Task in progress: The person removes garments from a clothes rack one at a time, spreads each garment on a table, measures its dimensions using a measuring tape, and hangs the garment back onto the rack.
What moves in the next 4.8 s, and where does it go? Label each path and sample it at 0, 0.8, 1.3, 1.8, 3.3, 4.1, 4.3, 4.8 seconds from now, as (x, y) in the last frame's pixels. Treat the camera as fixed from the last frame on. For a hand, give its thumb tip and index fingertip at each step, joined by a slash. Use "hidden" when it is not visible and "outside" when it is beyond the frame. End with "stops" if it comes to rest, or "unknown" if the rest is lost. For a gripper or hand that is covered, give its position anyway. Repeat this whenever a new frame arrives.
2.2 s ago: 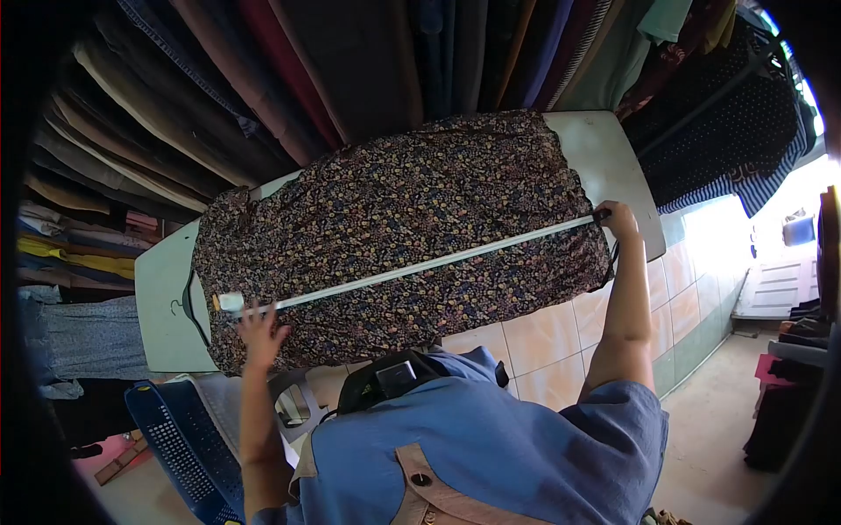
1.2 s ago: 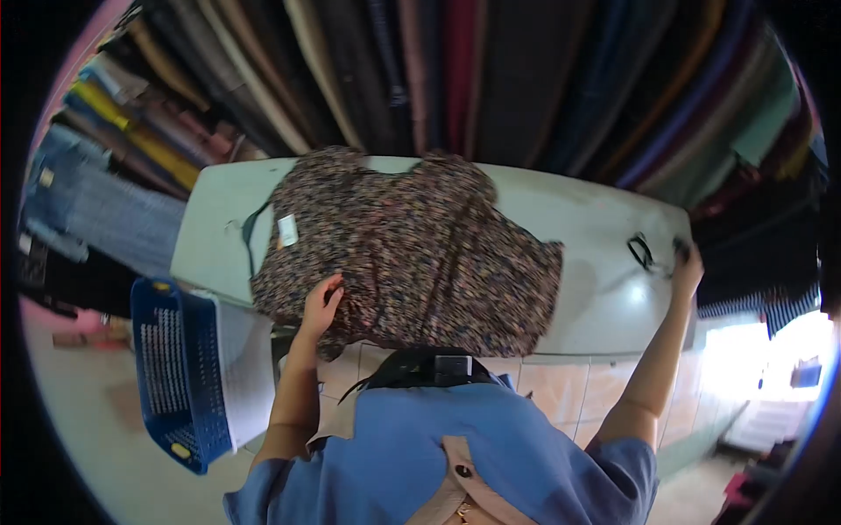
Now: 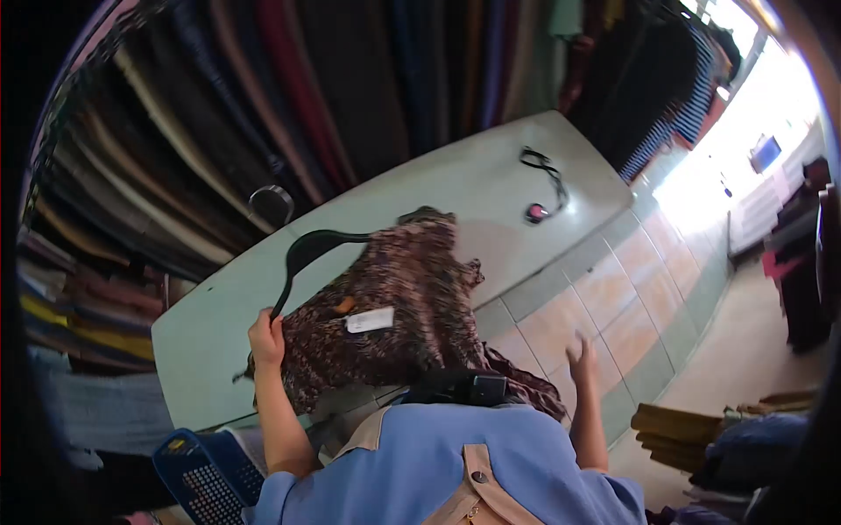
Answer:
brown floral dress on a hanger: (388, 308) (663, 281) (709, 232) (709, 176) (675, 65) stops
navy and yellow patterned dress on a hanger: hidden hidden (667, 66) (667, 66) (667, 66) (668, 54) (671, 86) (641, 153)
left hand: (278, 314)/(275, 311) (647, 205)/(650, 157) (615, 148)/(608, 133) (680, 119)/(675, 109) (593, 233)/(587, 233) (609, 245)/(604, 245) (620, 254)/(615, 255) (656, 130)/(651, 129)
right hand: (566, 353)/(577, 336) (749, 263)/(750, 254) (776, 216)/(775, 219) (737, 159)/(733, 159) outside/(639, 1) (644, 16)/(641, 13) (666, 66)/(661, 60) (655, 142)/(651, 137)

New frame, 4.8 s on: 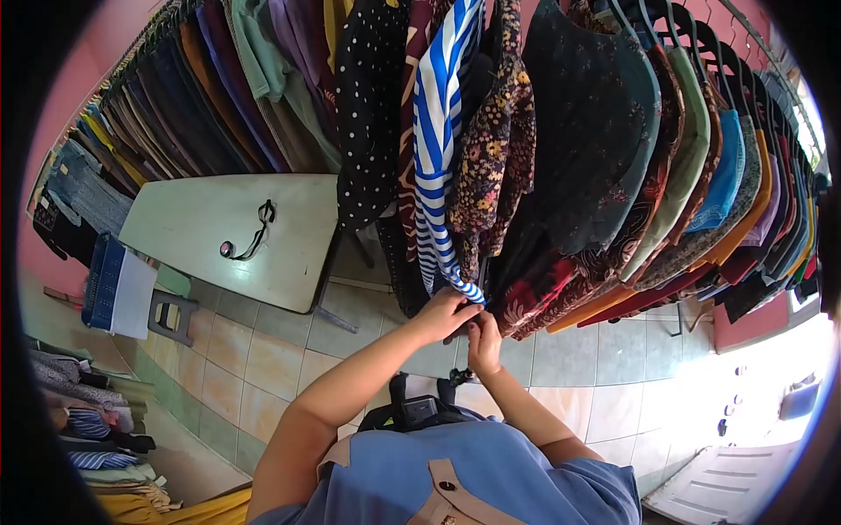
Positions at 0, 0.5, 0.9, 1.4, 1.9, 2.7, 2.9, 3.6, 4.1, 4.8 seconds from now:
navy and yellow patterned dress on a hanger: (470, 322) (388, 352) (258, 371) (180, 322) (145, 286) (140, 296) (151, 292) (178, 284) (178, 278) (175, 277)
left hand: (472, 307)/(473, 299) (350, 363)/(354, 359) (207, 390)/(201, 375) (132, 370)/(137, 359) (96, 318)/(93, 310) (97, 276)/(92, 264) (110, 279)/(100, 266) (148, 273)/(143, 253) (146, 270)/(145, 253) (142, 244)/(141, 232)
right hand: (472, 324)/(477, 312) (441, 332)/(437, 313) (226, 348)/(223, 338) (163, 265)/(166, 265) (146, 222)/(149, 224) (154, 231)/(160, 227) (155, 228)/(161, 226) (202, 259)/(208, 244) (202, 257)/(210, 242) (234, 313)/(236, 293)

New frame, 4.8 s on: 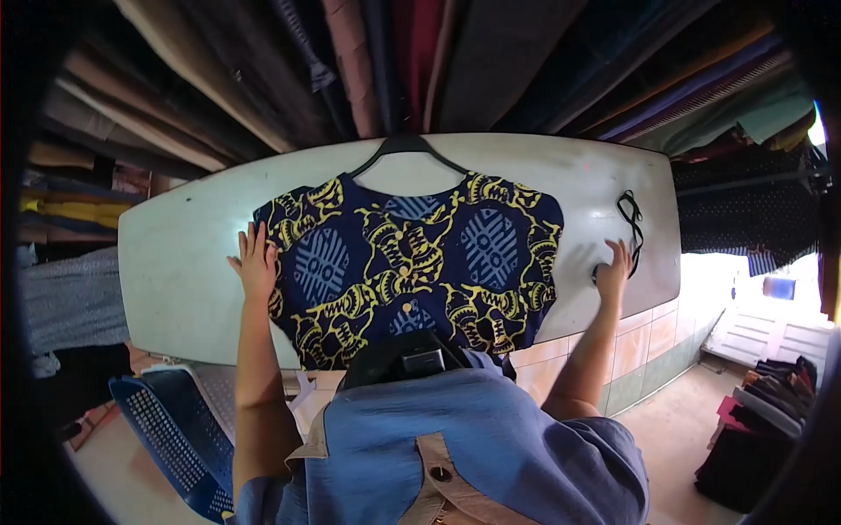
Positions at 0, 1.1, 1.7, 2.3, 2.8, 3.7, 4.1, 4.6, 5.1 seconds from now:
retractable measuring tape with black strap: (599, 274) (405, 279) (383, 283) (373, 280) (392, 277) (513, 283) (566, 277) stops
left hand: (269, 242)/(257, 222) (359, 301)/(370, 294) (266, 303)/(262, 302) (272, 315)/(262, 305) stops
right hand: (603, 261)/(607, 238) (383, 316)/(379, 298) (366, 309)/(363, 294) (362, 304)/(359, 290) (381, 303)/(377, 287) (514, 303)/(513, 289) (568, 295)/(565, 281) stops

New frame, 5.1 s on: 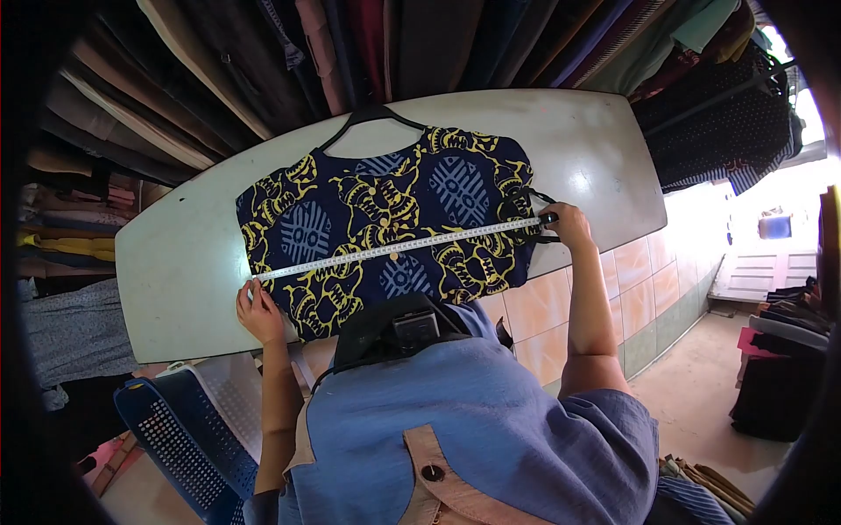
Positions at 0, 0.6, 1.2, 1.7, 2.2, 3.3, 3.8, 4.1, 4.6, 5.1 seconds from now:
retractable measuring tape with black strap: (548, 219) (549, 219) (709, 293) (553, 242) (547, 241) (541, 222) (538, 217) (536, 218) (552, 244) (555, 250)
left hand: (261, 292)/(256, 278) (262, 291)/(251, 279) (260, 287)/(246, 275) (484, 161)/(488, 142) (518, 149)/(525, 143) (520, 145)/(519, 144) (522, 142)/(521, 138) (518, 144)/(519, 139) (510, 152)/(520, 141) (509, 153)/(518, 142)
right hand: (550, 226)/(544, 213) (549, 226)/(544, 215) (701, 293)/(704, 280) (547, 250)/(555, 234) (534, 240)/(541, 233) (534, 224)/(544, 217) (532, 223)/(543, 216) (531, 222)/(542, 215) (545, 250)/(554, 241) (548, 257)/(556, 247)

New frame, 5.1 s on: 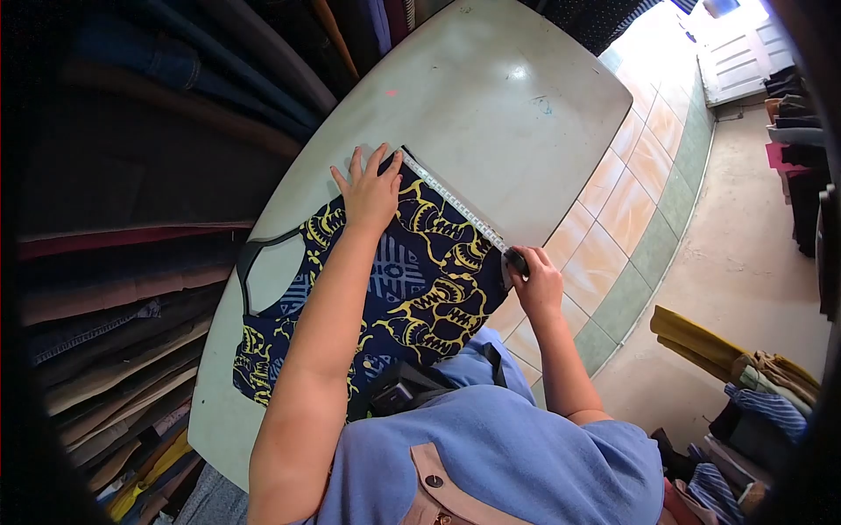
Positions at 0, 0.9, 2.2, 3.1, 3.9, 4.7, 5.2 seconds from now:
retractable measuring tape with black strap: (516, 260) (513, 256) (393, 159) (411, 141) (579, 234) (569, 232) (598, 192)
navy and yellow patterned dress on a hanger: (374, 302) (374, 302) (374, 302) (374, 302) (374, 305) (360, 279) (288, 263)
left hand: (397, 178)/(399, 156) (396, 175)/(398, 155) (299, 232)/(294, 239) (302, 232)/(293, 238) (254, 315)/(245, 315) (214, 458)/(215, 451) (265, 469)/(267, 464)
right hand: (513, 268)/(517, 249) (509, 263)/(514, 249) (396, 169)/(388, 155) (422, 151)/(411, 138) (577, 227)/(572, 219) (575, 205)/(556, 188) (135, 223)/(131, 207)

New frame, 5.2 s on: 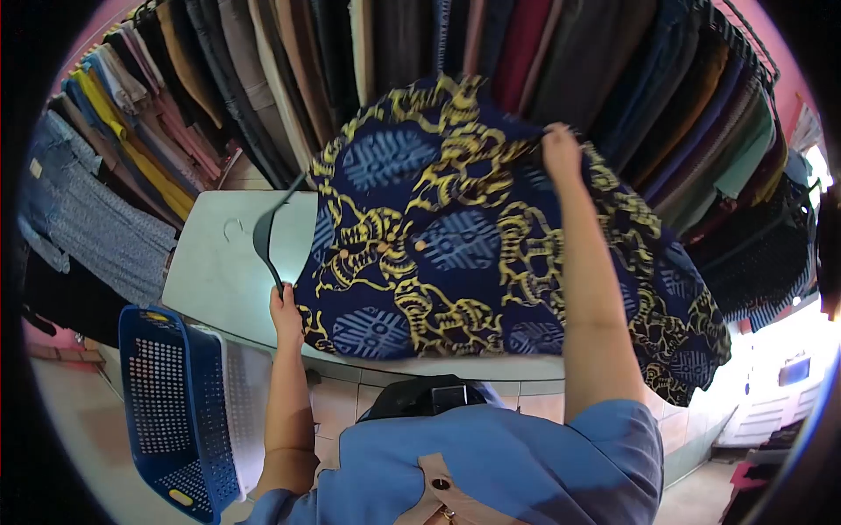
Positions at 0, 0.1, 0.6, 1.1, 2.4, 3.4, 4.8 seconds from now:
retractable measuring tape with black strap: (663, 351) (670, 346) (707, 319) (618, 333) (646, 353) (469, 318) (356, 308)
navy and yellow patterned dress on a hanger: (480, 243) (468, 264) (454, 291) (467, 299) (467, 299) (439, 282) (397, 276)
left hand: (287, 284)/(293, 286) (280, 300)/(283, 302) (265, 307)/(252, 299) (385, 300)/(371, 271) (432, 334)/(421, 309) (258, 303)/(248, 302) (276, 290)/(276, 290)
right hand: (549, 135)/(548, 128) (500, 165)/(499, 155) (709, 289)/(715, 284) (613, 329)/(625, 311) (643, 346)/(647, 348) (467, 301)/(467, 306) (352, 316)/(356, 303)

